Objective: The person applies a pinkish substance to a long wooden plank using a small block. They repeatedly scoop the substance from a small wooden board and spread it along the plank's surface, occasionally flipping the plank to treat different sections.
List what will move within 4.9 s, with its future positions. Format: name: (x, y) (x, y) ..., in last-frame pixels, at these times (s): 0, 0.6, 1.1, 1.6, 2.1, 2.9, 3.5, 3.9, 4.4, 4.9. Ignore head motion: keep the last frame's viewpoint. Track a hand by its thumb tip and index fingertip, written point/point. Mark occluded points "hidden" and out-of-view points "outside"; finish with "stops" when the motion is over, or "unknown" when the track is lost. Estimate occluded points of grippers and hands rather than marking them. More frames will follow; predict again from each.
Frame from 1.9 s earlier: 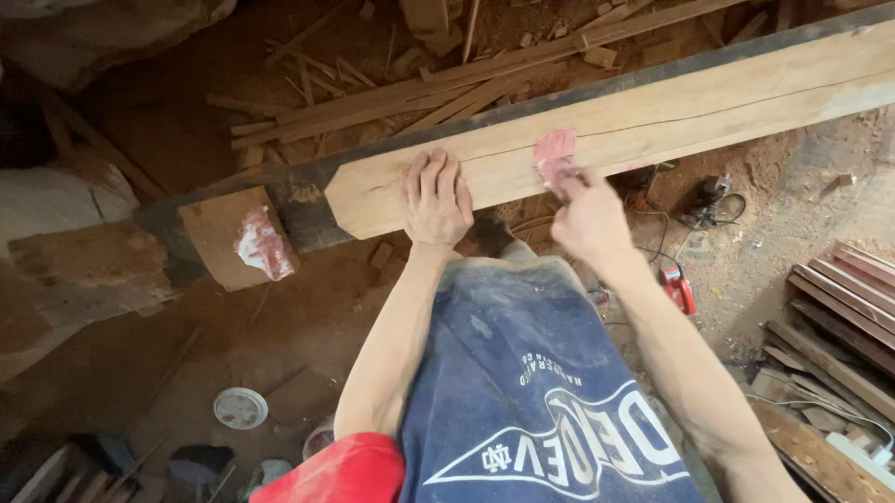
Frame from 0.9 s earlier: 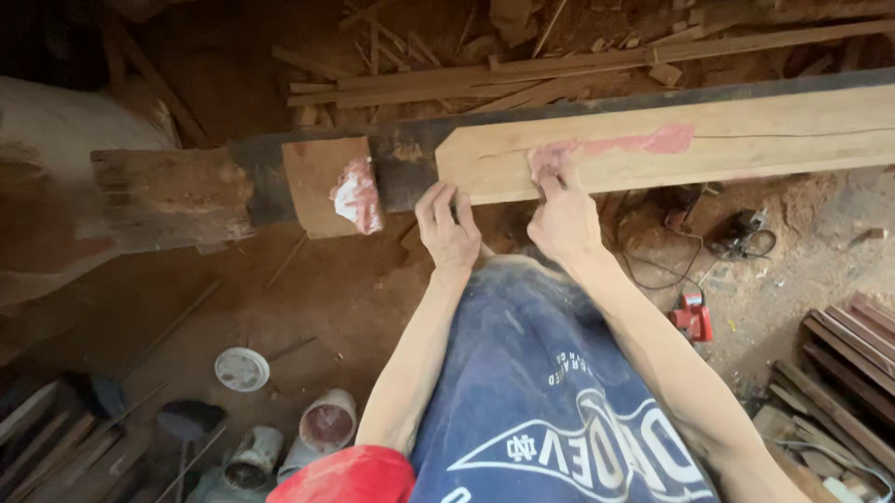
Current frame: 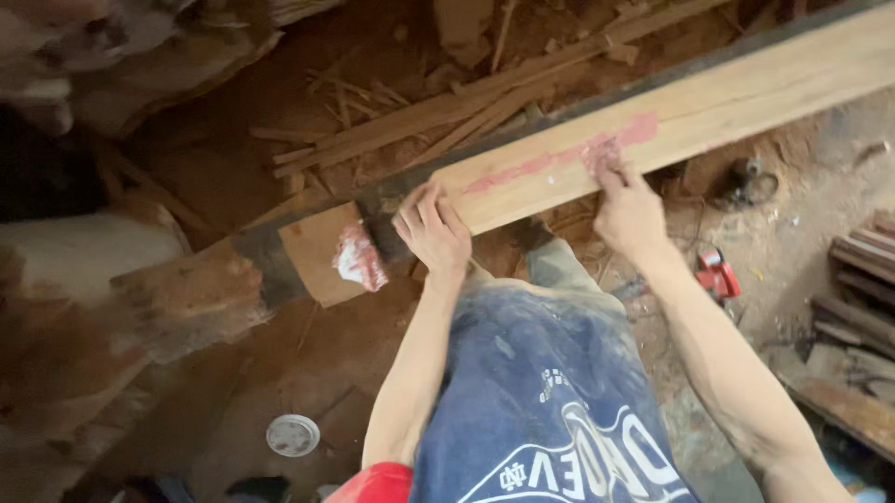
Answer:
wooden plank with clipped corners: (685, 112) (700, 100) (715, 88) (733, 93) (733, 107) (755, 92) (713, 99) (684, 129) (678, 122) (688, 108)
putty knife: (604, 158) (521, 176) (658, 131) (616, 159) (669, 148) (735, 124) (683, 137) (697, 143) (715, 131) (761, 109)
left hand: (442, 199)/(436, 185) (432, 201)/(425, 188) (549, 217)/(514, 151) (548, 204)/(533, 120) (551, 210)/(535, 130) (567, 194)/(547, 120) (585, 202)/(562, 114) (597, 193)/(590, 102) (603, 185)/(602, 96) (611, 180)/(604, 91)
right hand: (612, 199)/(602, 171) (506, 174)/(513, 166) (659, 168)/(648, 122) (621, 193)/(608, 158) (672, 174)/(656, 145) (738, 142)/(736, 124) (676, 166)/(666, 139) (671, 177)/(696, 136) (723, 169)/(709, 139) (770, 145)/(760, 120)

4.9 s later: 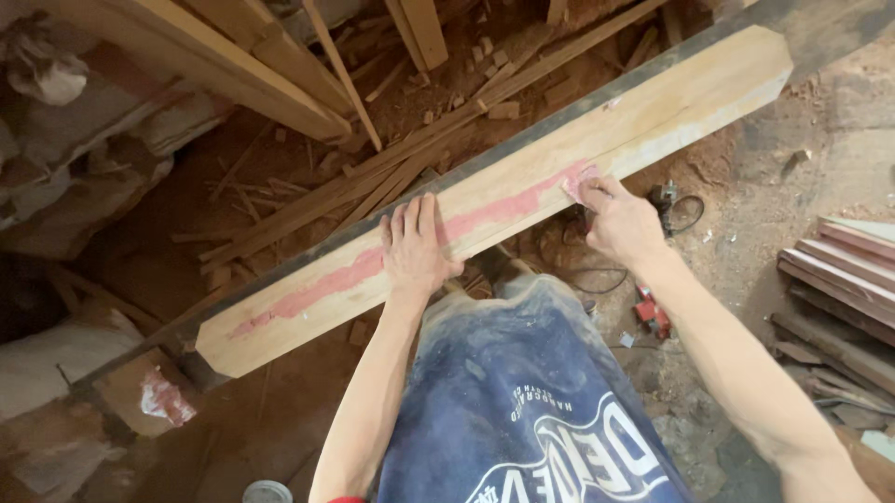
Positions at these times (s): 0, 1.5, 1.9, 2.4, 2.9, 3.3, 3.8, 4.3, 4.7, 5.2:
wooden plank with clipped corners: (503, 203) (493, 216) (503, 212) (524, 202) (506, 207) (503, 208) (507, 207) (502, 215) (501, 237) (442, 204)
putty knife: (583, 187) (597, 170) (639, 157) (677, 121) (595, 157) (597, 136) (638, 138) (596, 167) (605, 240) (578, 193)
left hand: (462, 269)/(426, 197) (477, 266)/(444, 191) (488, 262)/(454, 189) (492, 259)/(463, 190) (486, 258)/(450, 189) (485, 260)/(451, 190) (486, 261)/(452, 189) (473, 236)/(457, 187) (480, 289)/(456, 210) (444, 237)/(416, 166)
right hand: (599, 220)/(584, 198) (616, 200)/(594, 171) (661, 182)/(635, 156) (691, 170)/(672, 138) (595, 159)/(588, 175) (586, 106)/(585, 123) (654, 170)/(636, 137) (590, 152)/(612, 135) (582, 251)/(577, 213) (564, 211)/(582, 188)

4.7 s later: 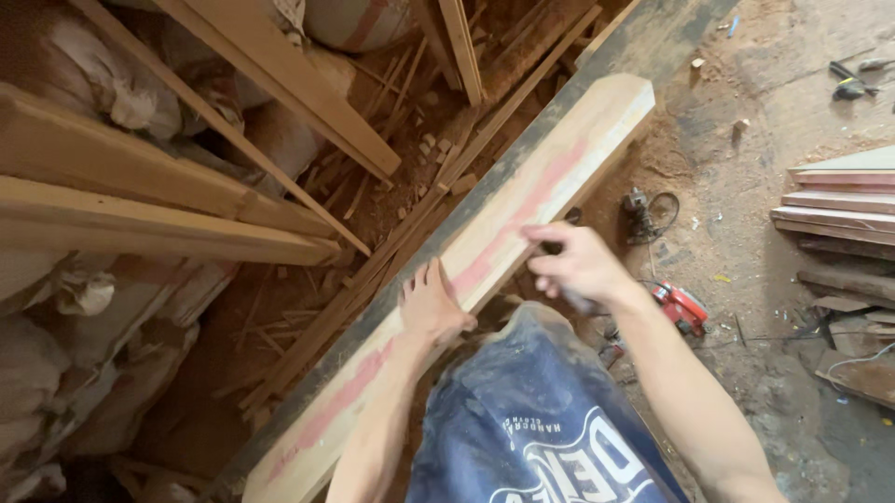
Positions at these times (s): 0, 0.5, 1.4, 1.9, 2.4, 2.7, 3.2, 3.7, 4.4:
wooden plank with clipped corners: (468, 272) (413, 257) (427, 245) (425, 243) (429, 245) (424, 250) (421, 252) (422, 247) (378, 284)
putty knife: (557, 251) (523, 218) (496, 247) (485, 244) (497, 211) (458, 251) (453, 247) (441, 241) (415, 291)
left hand: (467, 324)/(429, 260) (423, 286)/(383, 232) (433, 281)/(399, 226) (433, 280)/(398, 227) (435, 281)/(400, 229) (433, 279)/(401, 229) (433, 279)/(399, 229) (432, 276)/(400, 227) (399, 323)/(336, 291)
right hand: (538, 266)/(527, 235) (516, 236)/(525, 212) (500, 265)/(501, 259) (493, 254)/(493, 260) (506, 239)/(494, 201) (469, 280)/(452, 249) (481, 274)/(458, 250) (471, 273)/(446, 250) (435, 309)/(417, 286)

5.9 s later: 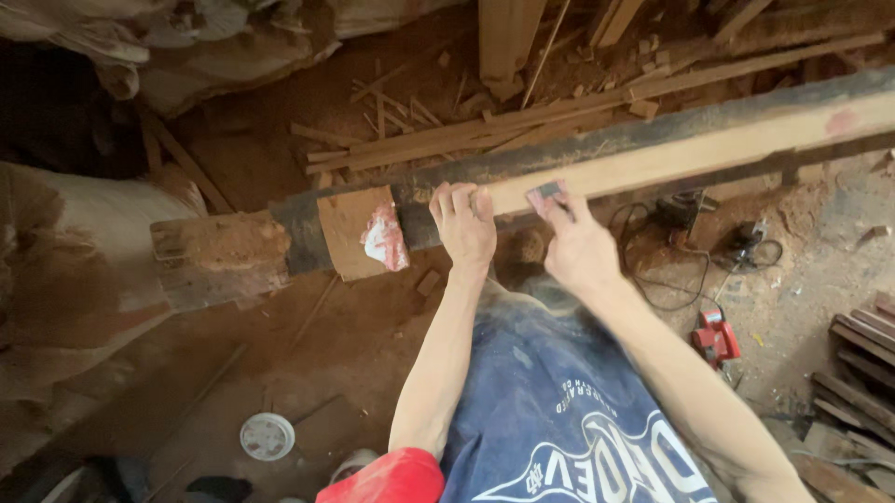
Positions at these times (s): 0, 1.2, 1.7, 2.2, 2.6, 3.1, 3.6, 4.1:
wooden plank with clipped corners: (755, 140) (696, 123) (681, 158) outside outside outside stops
putty knife: (550, 200) (721, 180) (744, 198) (878, 30) (787, 17) (846, 68) outside outside
long grooved wooden plank: (615, 21) (615, 21) (615, 21) (615, 21) (615, 21) (615, 21) outside outside
left hand: (485, 190)/(472, 187) (437, 223)/(406, 198) (413, 245)/(369, 210) unknown
right hand: (562, 239)/(543, 203) (731, 138)/(701, 150) (742, 154)/(718, 160) outside outside (833, 59)/(816, 62) outside outside

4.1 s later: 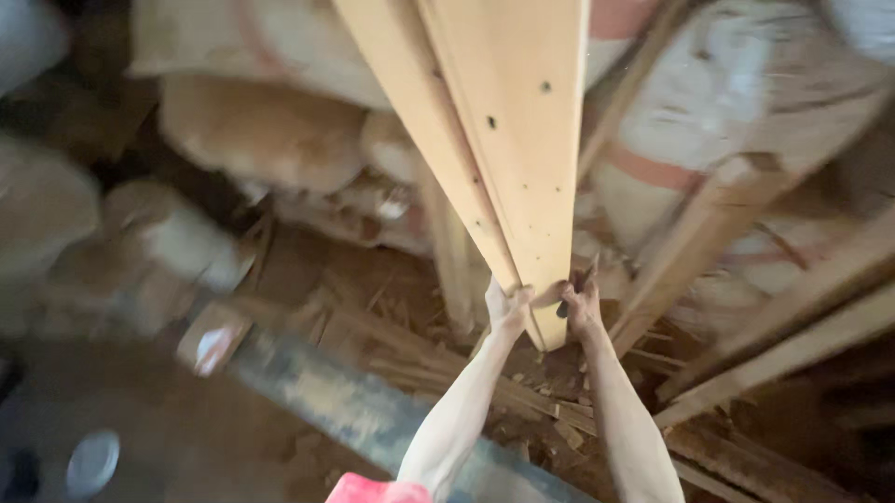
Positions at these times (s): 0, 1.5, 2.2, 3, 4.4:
putty knife: (580, 286) (548, 385) (602, 450) (620, 471) (589, 493)
long grooved wooden plank: (506, 154) (589, 470) (574, 407) (584, 426) (594, 444)
left hand: (529, 285)/(517, 264) (518, 393)/(520, 404) (557, 405)/(515, 373) (545, 430)/(560, 396) (518, 421)/(576, 398)
right hand: (564, 282)/(566, 278) (528, 391)/(561, 410) (613, 467)/(622, 443) (633, 495)/(644, 474) (611, 496)/(618, 494)

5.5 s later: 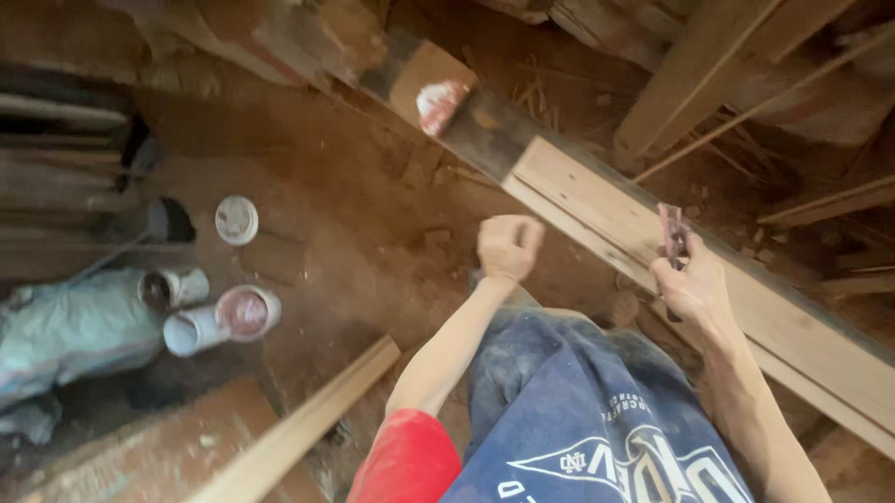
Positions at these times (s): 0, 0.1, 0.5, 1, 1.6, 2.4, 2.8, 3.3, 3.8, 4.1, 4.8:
putty knife: (674, 240) (636, 224) (508, 149) (502, 151) (594, 224) (894, 411) (885, 416) (823, 327) (722, 265) (767, 280) (875, 358)
small square board with putty: (434, 89) (434, 89) (456, 100) (469, 113) (596, 162) outside outside (768, 236) (679, 202) (702, 197) outside
long grooved wooden plank: (727, 291) (727, 291) (727, 291) (727, 291) (727, 291) (727, 291) (727, 291) (733, 283) (681, 238) (696, 236) (730, 238)
left hand: (541, 226)/(532, 224) (483, 198)/(463, 188) (444, 130)/(428, 133) (452, 141)/(445, 138) (530, 163)/(528, 153) (864, 326)/(861, 323) (838, 254)/(821, 245) (696, 208)/(694, 199) (599, 195)/(607, 183) (627, 176)/(633, 164) (833, 268)/(813, 258)
right hand: (656, 261)/(667, 236) (624, 245)/(627, 219) (529, 172)/(515, 147) (530, 177)/(508, 151) (600, 250)/(600, 227) (862, 435)/outside (866, 413)/outside (817, 356)/(866, 308) (702, 274)/(724, 255) (766, 300)/(806, 260) (871, 393)/(885, 370)

